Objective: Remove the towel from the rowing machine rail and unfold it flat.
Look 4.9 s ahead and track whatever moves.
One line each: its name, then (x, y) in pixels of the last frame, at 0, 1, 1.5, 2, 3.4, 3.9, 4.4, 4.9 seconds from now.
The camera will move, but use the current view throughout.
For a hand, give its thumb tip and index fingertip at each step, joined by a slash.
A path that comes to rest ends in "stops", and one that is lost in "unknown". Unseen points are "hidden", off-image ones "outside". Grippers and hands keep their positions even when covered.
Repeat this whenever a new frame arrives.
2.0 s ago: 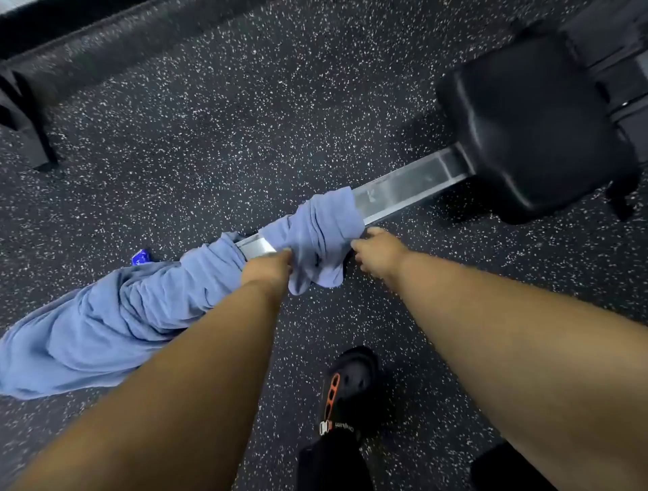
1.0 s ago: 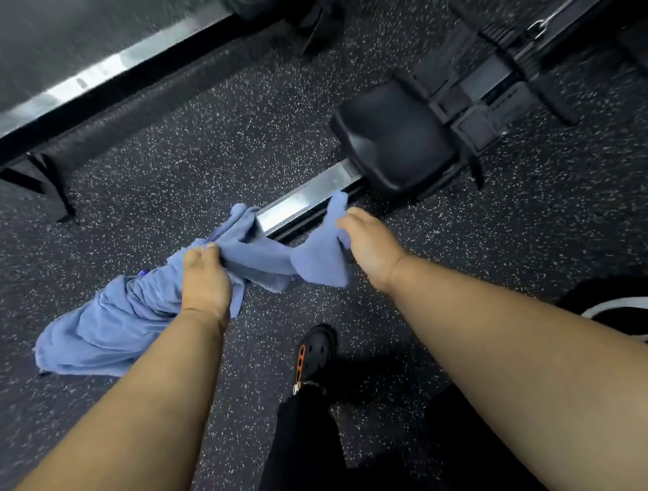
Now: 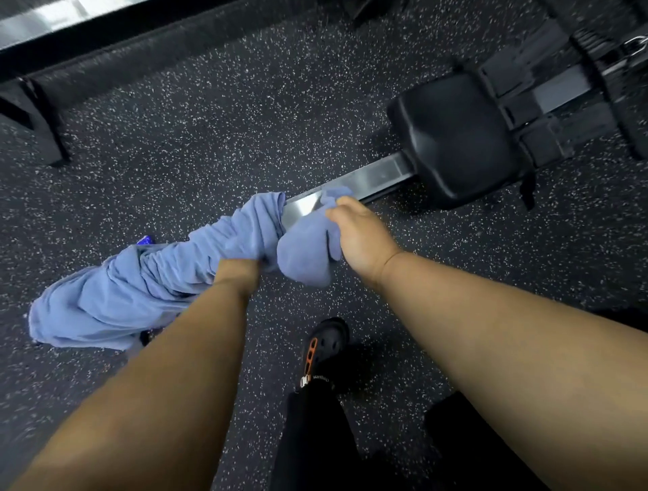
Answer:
blue microfiber towel: (309, 246) hidden hidden hidden outside outside outside outside

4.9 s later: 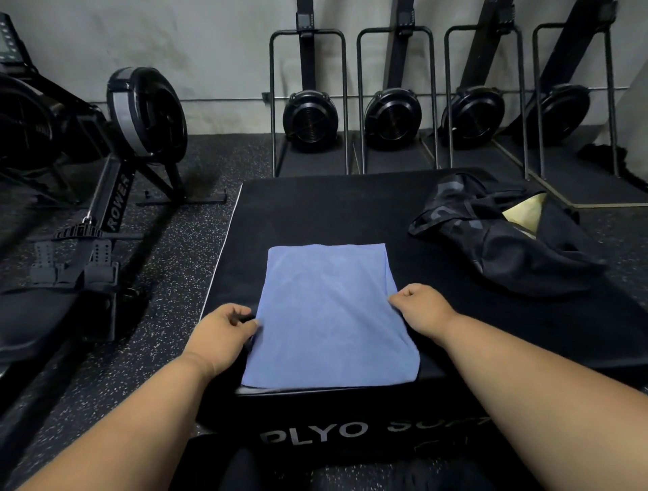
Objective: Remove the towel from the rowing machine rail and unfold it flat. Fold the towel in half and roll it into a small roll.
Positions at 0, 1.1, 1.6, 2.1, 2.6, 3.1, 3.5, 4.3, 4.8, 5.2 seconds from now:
blue microfiber towel: (328, 315) (331, 320) (333, 322) (332, 320) (331, 300) (325, 220) (328, 292) (328, 292) (329, 298) (331, 304)
left hand: (259, 322)/(252, 317) (274, 248)/(272, 251) (271, 247)/(269, 250) (272, 244)/(269, 246) (264, 227)/(262, 218) (245, 228)/(247, 214) (255, 361)/(265, 349) (255, 342)/(256, 346) (253, 350)/(253, 351) (262, 368)/(264, 354)
right hand: (393, 300)/(403, 308) (373, 249)/(380, 253) (378, 247)/(381, 243) (379, 251)/(378, 251) (390, 229)/(383, 222) (412, 227)/(404, 225) (409, 337)/(405, 334) (416, 326)/(414, 330) (425, 340)/(425, 341) (425, 356)/(428, 353)

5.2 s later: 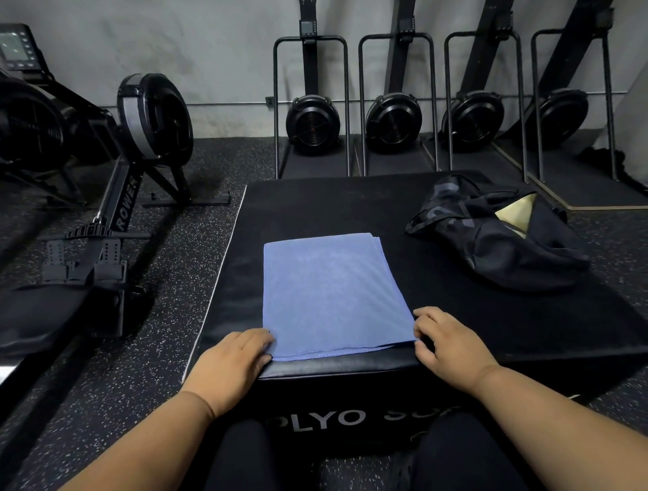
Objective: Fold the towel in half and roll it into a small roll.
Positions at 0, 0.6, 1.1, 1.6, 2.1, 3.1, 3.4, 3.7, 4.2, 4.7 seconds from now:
blue microfiber towel: (330, 296) (329, 299) (330, 299) (333, 300) (331, 309) (330, 298) (334, 295) stops
left hand: (266, 354)/(268, 342) (265, 353)/(264, 351) (294, 338)/(287, 340) (299, 335)/(296, 308) (263, 249)/(264, 262) (266, 236)/(266, 248) (265, 234)/(266, 243) (274, 235)/(273, 243) stops
right hand: (418, 345)/(421, 341) (420, 347)/(419, 348) (403, 327)/(401, 320) (386, 263)/(397, 272) (369, 233)/(377, 247) (361, 225)/(360, 224) (364, 227)/(366, 220) (363, 224)/(362, 227) (372, 226)/(370, 225) (379, 220)/(378, 217)

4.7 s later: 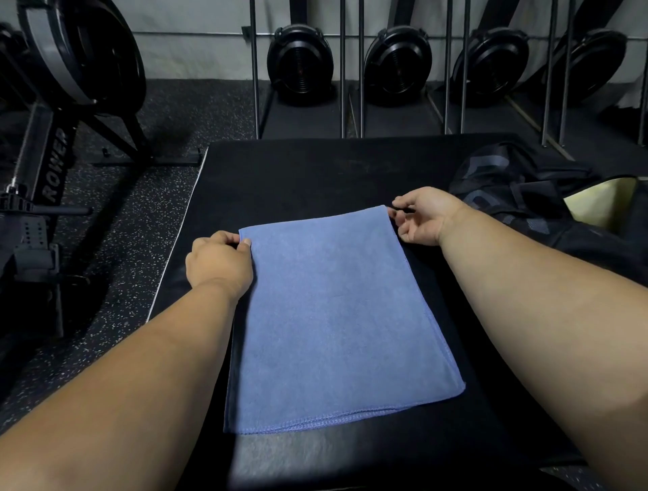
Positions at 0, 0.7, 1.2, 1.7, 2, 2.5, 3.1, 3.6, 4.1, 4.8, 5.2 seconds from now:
blue microfiber towel: (330, 320) (331, 320) (332, 320) (330, 319) (330, 319) (332, 321) (332, 321) (328, 323) (332, 325) (333, 325) (342, 333)
left hand: (244, 237)/(242, 245) (243, 236)/(242, 243) (243, 236)/(242, 242) (253, 357)/(242, 340) (264, 452)/(256, 426) (244, 434)/(242, 428) (236, 432)/(229, 431) (233, 411)/(234, 408) (258, 417)/(254, 431) (250, 429)/(235, 430) (271, 411)/(246, 410)
right hand: (395, 211)/(394, 206) (382, 213)/(382, 202) (381, 217)/(385, 204) (419, 326)/(416, 305) (432, 412)/(428, 381) (454, 392)/(457, 400) (456, 399)/(459, 400) (447, 397)/(437, 386) (467, 394)/(455, 384) (469, 396)/(458, 388) (362, 487)/(355, 414)

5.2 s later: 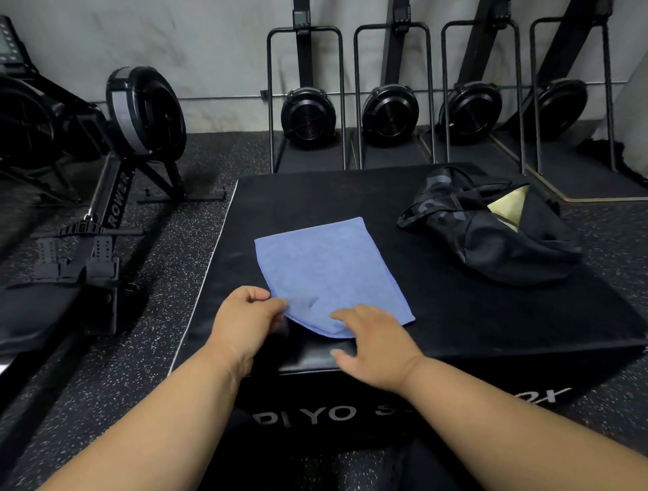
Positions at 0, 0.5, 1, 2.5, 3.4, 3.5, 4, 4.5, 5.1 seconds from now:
blue microfiber towel: (327, 276) (328, 279) (335, 279) (306, 310) (314, 310) (315, 310) (312, 307) (307, 304) (295, 304)
left hand: (284, 305)/(270, 301) (267, 299)/(266, 306) (259, 257)/(257, 244) (220, 273)/(219, 265) (249, 268)/(251, 272) (251, 266)/(250, 268) (232, 303)/(220, 296) (225, 297)/(214, 288) (333, 366)/(335, 348)
right hand: (336, 352)/(334, 319) (308, 325)/(314, 328) (315, 327)/(320, 326) (396, 305)/(404, 310) (388, 287)/(384, 285) (386, 288)/(386, 281) (383, 308)/(382, 278) (382, 349)/(370, 326) (358, 354)/(364, 355)

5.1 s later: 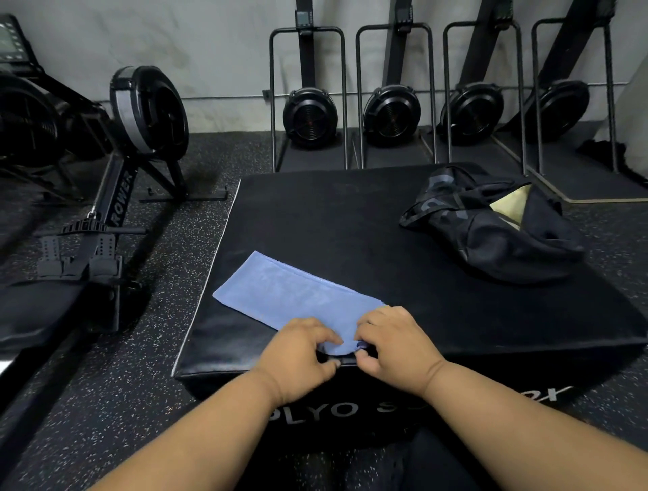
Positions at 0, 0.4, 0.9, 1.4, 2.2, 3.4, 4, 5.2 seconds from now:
blue microfiber towel: (299, 301) (295, 308) (290, 313) (288, 321) (312, 146) (310, 286) stops
left hand: (336, 362)/(339, 344) (336, 363)/(334, 361) (306, 374)/(299, 375) (307, 387)/(290, 396) (280, 81)/(277, 95) (284, 328)/(273, 345) (294, 353)/(296, 337) (287, 341)/(286, 326)
right hand: (362, 350)/(368, 351) (363, 364)/(358, 352) (359, 355)/(354, 355) (343, 356)/(353, 359) (344, 90)/(346, 100) (337, 327)/(357, 333) (336, 324)/(345, 324) (329, 320)/(325, 325)

